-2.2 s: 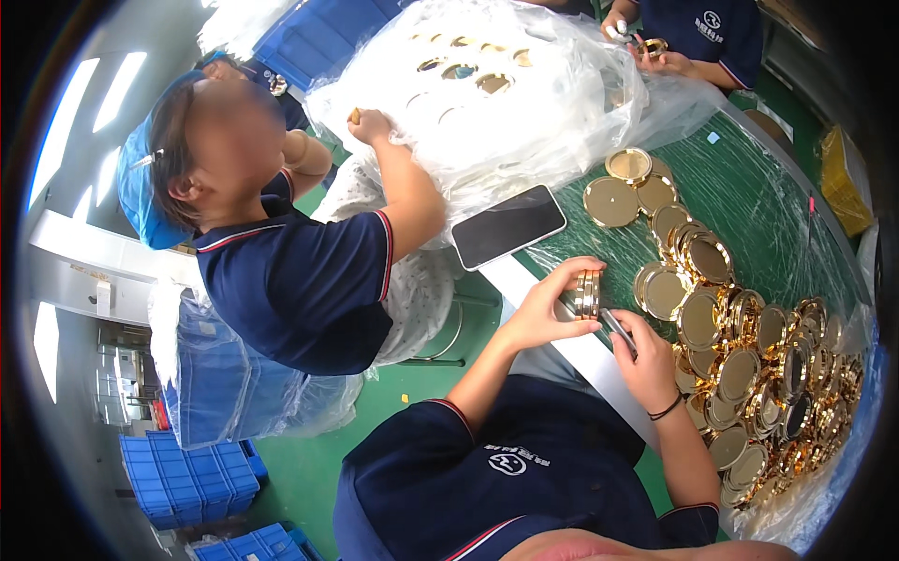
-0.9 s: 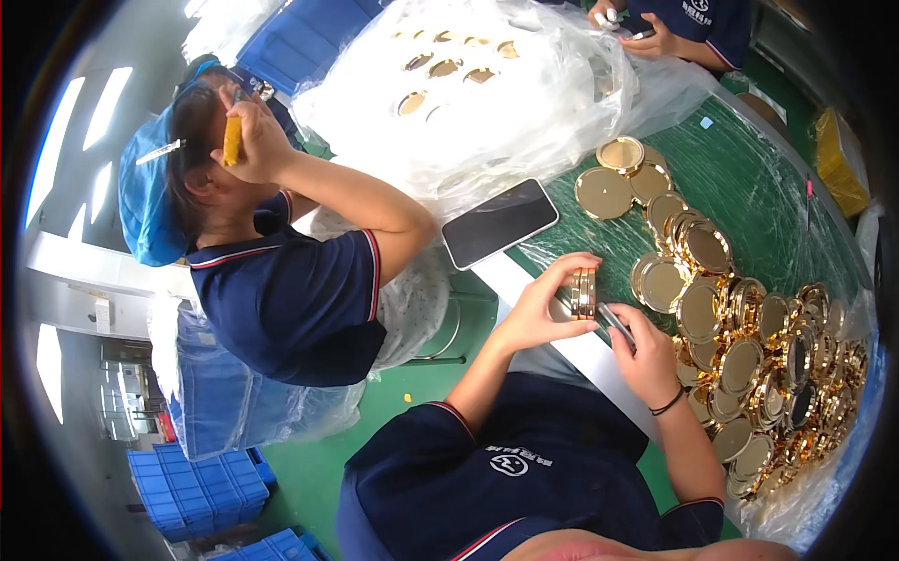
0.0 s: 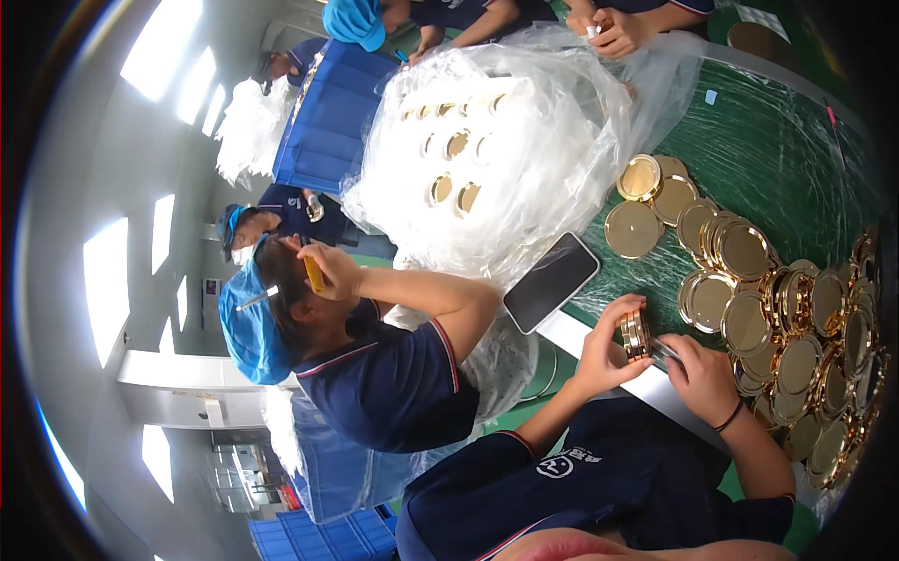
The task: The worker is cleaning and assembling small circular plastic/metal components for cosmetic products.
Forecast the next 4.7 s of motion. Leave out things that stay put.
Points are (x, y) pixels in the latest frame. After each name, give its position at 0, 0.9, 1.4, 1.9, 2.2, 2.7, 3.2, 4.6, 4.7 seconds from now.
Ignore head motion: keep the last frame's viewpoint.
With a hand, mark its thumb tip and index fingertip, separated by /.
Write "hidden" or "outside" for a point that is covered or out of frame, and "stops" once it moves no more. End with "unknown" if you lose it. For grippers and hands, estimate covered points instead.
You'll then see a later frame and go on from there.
slim silver utility knife: (669, 352) (665, 344) (666, 344) (663, 343) (663, 343) (668, 342) (682, 334) stops
left hand: (650, 361)/(637, 303) (647, 365)/(634, 307) (647, 364)/(634, 307) (646, 365)/(633, 308) (646, 364)/(632, 308) (651, 353)/(633, 300) (662, 346)/(641, 292) stops
right hand: (669, 361)/(666, 340) (667, 358)/(667, 331) (667, 357)/(667, 331) (666, 358)/(665, 332) (665, 359)/(665, 333) (667, 352)/(666, 329) (677, 343)/(675, 320) stops

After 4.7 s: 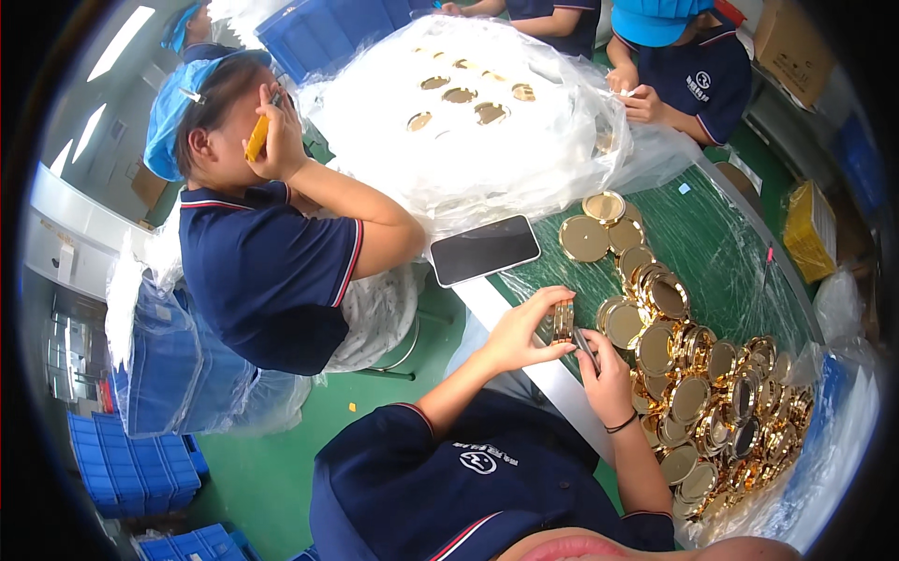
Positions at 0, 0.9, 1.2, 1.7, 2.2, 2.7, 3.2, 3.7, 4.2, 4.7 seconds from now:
stack of round gold lids: (563, 321) (563, 323) (556, 324) (546, 330) (544, 327) (543, 322) (529, 310) (512, 303) (533, 314) (542, 326)
slim silver utility knife: (587, 349) (586, 350) (585, 342) (584, 345) (569, 341) (567, 336) (579, 336) (584, 335) (569, 336) (567, 343)
left hand: (571, 349)/(570, 293) (571, 351)/(571, 294) (564, 352)/(564, 295) (558, 354)/(560, 302) (549, 355)/(553, 297) (537, 359)/(553, 295) (516, 342)/(525, 267) (508, 314)/(499, 252) (542, 350)/(549, 286) (544, 373)/(556, 303)

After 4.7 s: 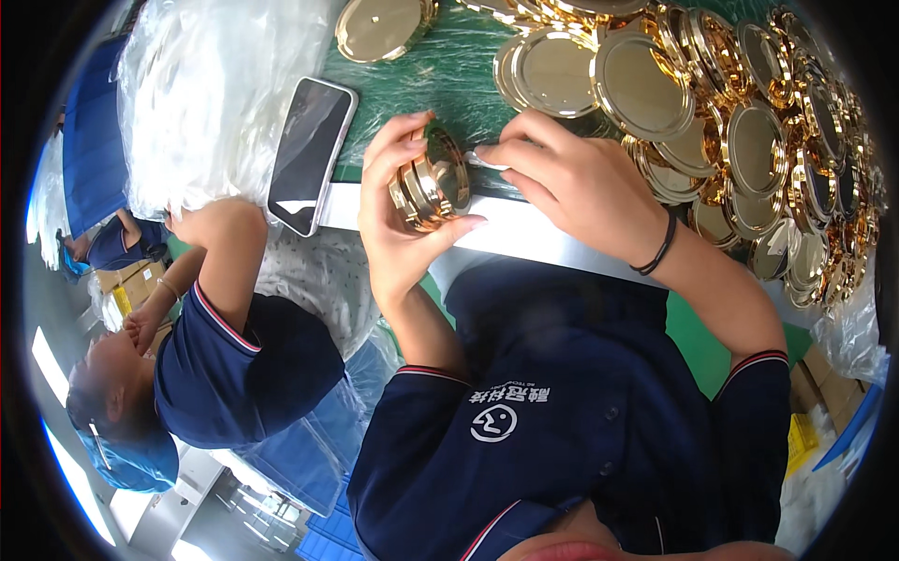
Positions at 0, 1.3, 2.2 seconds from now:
left hand: (494, 228)/(414, 136) (490, 226)/(423, 156) (491, 217)/(428, 156)

